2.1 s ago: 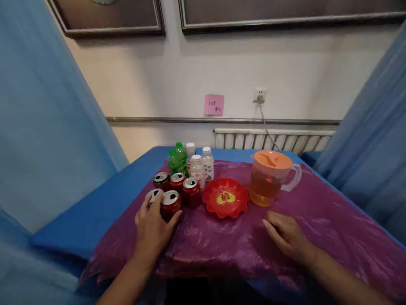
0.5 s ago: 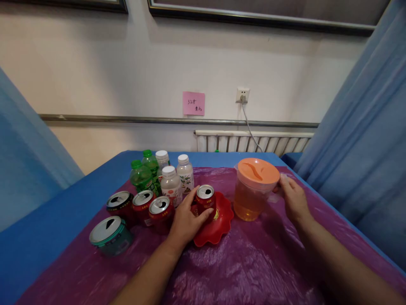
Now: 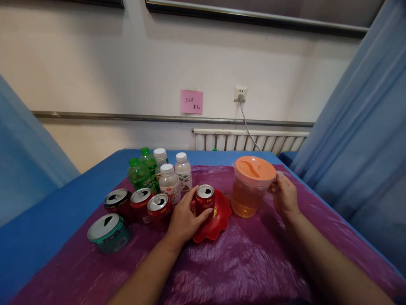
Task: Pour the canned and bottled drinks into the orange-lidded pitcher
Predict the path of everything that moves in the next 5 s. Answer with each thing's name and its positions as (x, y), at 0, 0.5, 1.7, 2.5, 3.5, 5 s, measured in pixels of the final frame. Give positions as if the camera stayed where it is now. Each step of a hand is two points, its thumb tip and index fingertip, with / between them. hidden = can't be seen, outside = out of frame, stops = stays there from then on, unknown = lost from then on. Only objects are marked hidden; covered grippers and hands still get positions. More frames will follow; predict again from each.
clear pitcher with orange lid: (251, 186) (250, 185) (245, 189) (247, 194) (247, 199) (246, 195)
left hand: (208, 208)/(199, 186) (209, 210)/(199, 188) (209, 216)/(201, 191) (208, 214)/(198, 191) (211, 219)/(203, 195) (210, 220)/(204, 195)
right hand: (279, 173)/(273, 182) (275, 168)/(279, 182) (267, 162)/(269, 175) (263, 167)/(272, 179) (262, 171)/(273, 184) (258, 169)/(271, 179)

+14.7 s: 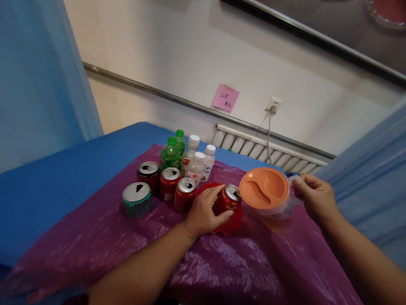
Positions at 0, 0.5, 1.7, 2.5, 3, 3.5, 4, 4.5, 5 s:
right hand: (290, 179)/(298, 191) (291, 179)/(297, 189) (303, 188)/(303, 203) (298, 191)/(299, 204) (297, 191)/(299, 204) stops

